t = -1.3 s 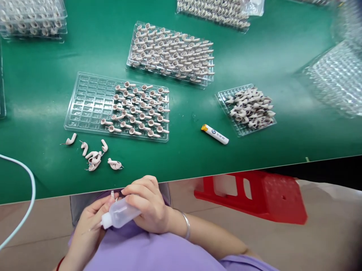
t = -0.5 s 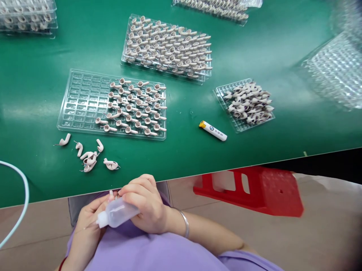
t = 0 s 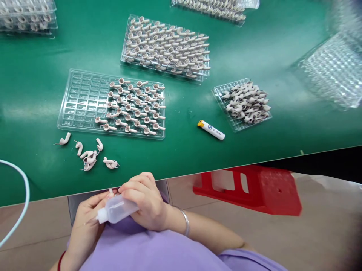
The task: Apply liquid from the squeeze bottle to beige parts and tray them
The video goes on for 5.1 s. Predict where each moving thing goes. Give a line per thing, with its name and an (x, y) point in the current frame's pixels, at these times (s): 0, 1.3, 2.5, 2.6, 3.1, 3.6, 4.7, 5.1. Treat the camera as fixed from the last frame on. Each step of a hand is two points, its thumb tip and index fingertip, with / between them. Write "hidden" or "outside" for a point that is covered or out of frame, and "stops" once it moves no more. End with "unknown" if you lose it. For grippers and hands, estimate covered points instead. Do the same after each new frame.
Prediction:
translucent squeeze bottle: (118, 209) (170, 151) (145, 181) (145, 181) (147, 183) (149, 181) (138, 190) (138, 191)
beige earbud shell: (111, 193) (102, 104) (101, 109) stops
beige earbud shell: (100, 145) (100, 145) (124, 183) (124, 183) (125, 186) (125, 189) (97, 182) (98, 183)
left hand: (114, 196)/(116, 191) (98, 104)/(101, 108) (114, 187)/(120, 184) (115, 189)/(121, 185) (116, 192)/(124, 187) (116, 195)/(126, 189) (96, 187)/(101, 180) (97, 186)/(101, 180)
right hand: (127, 197)/(121, 200) (153, 156)/(158, 145) (125, 191)/(132, 176) (125, 192)/(131, 175) (125, 196)/(132, 177) (125, 198)/(133, 177) (131, 201)/(129, 181) (130, 201)/(128, 181)

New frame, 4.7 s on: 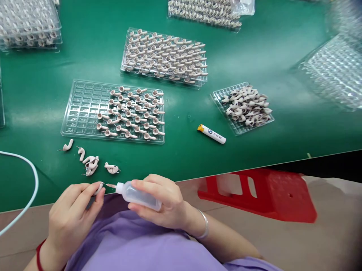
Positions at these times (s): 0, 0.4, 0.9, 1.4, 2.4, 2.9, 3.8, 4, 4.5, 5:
translucent squeeze bottle: (139, 195) (139, 196) (145, 191) (130, 214) (127, 212) (160, 174) (174, 147) (181, 148) (166, 168) (148, 164)
beige earbud shell: (100, 187) (100, 188) (99, 188) (113, 203) (115, 198) (113, 202) (107, 106) (108, 107) (108, 111) (108, 111)
clear plastic tray partly filled with beige parts: (114, 111) (114, 111) (114, 111) (114, 111) (114, 111) (114, 111) (118, 115) (120, 116) stops
left hand: (98, 191)/(103, 185) (99, 191)/(103, 185) (98, 194)/(102, 187) (115, 205)/(119, 202) (116, 198)/(117, 196) (116, 207)/(117, 203) (105, 105)/(106, 111) (106, 107)/(106, 109) (111, 167)/(109, 169) (121, 171)/(116, 167)
right hand: (132, 206)/(130, 185) (132, 205)/(129, 186) (137, 206)/(138, 179) (128, 202)/(124, 198) (131, 198)/(125, 199) (144, 175)/(146, 167) (168, 147)/(168, 141) (171, 148)/(174, 141) (154, 174)/(160, 160) (138, 171)/(141, 158)

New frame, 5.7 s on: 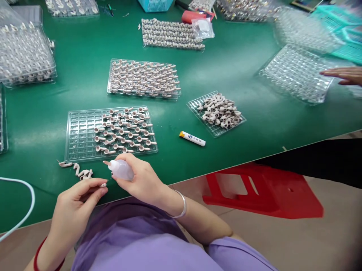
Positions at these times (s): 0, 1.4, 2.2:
translucent squeeze bottle: (122, 169) (134, 192) (134, 202)
beige earbud shell: (103, 185) (100, 195) (101, 195)
left hand: (107, 189)/(106, 184) (96, 201)/(99, 192) (97, 203)/(101, 191)
right hand: (117, 176)/(116, 166) (129, 202)/(130, 181) (131, 211)/(126, 190)

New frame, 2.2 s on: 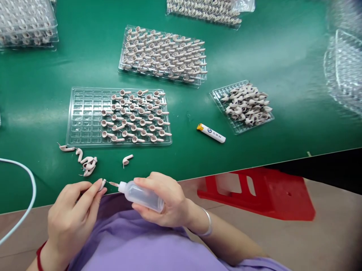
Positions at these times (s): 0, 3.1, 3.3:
translucent squeeze bottle: (141, 196) (129, 158) (135, 158)
beige earbud shell: (102, 184) (78, 85) (84, 90)
left hand: (98, 192)/(103, 180) (72, 87)/(69, 80) (83, 91)/(84, 87)
right hand: (136, 205)/(134, 182) (133, 165)/(128, 155) (137, 169)/(131, 158)

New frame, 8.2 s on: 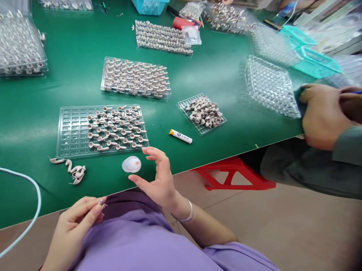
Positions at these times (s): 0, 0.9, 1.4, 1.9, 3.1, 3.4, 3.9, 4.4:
translucent squeeze bottle: (132, 164) (133, 197) (132, 198) (132, 198) (118, 216) (118, 216) (144, 182) (143, 167)
beige earbud shell: (102, 201) (96, 196) (96, 195) (96, 195) (105, 203) (105, 202) (103, 205) (84, 109)
left hand: (101, 206)/(106, 202) (99, 199)/(100, 200) (99, 199)/(100, 200) (99, 199)/(101, 200) (111, 207)/(114, 209) (111, 207)/(113, 205) (108, 207)/(108, 207) (82, 107)/(85, 108)
right hand: (132, 175)/(145, 156) (129, 206)/(123, 186) (129, 207)/(122, 187) (127, 207)/(121, 187) (118, 201)/(113, 203) (119, 201)/(114, 203) (125, 193)/(132, 180) (129, 172)/(135, 164)

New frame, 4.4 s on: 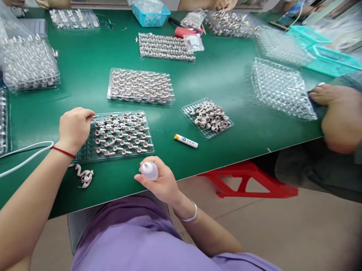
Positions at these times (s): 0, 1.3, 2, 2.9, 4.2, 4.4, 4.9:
translucent squeeze bottle: (149, 171) (136, 193) (134, 208) (134, 187) (136, 199) (136, 199) (128, 215)
beige earbud shell: (93, 117) (100, 119) stops
beige earbud shell: (71, 165) (94, 189) (116, 209) (107, 197) (103, 195) (103, 195) (111, 207)
left hand: (91, 115)/(94, 115) (93, 195)/(96, 193) (117, 211)/(124, 217) (107, 202)/(111, 196) (105, 199)/(104, 197) (105, 198)/(104, 197) (115, 214)/(117, 211)
right hand: (135, 176)/(141, 168) (120, 198)/(127, 187) (119, 221)/(122, 206) (126, 206)/(127, 181) (132, 210)/(129, 191) (132, 210)/(129, 191) (128, 213)/(122, 202)

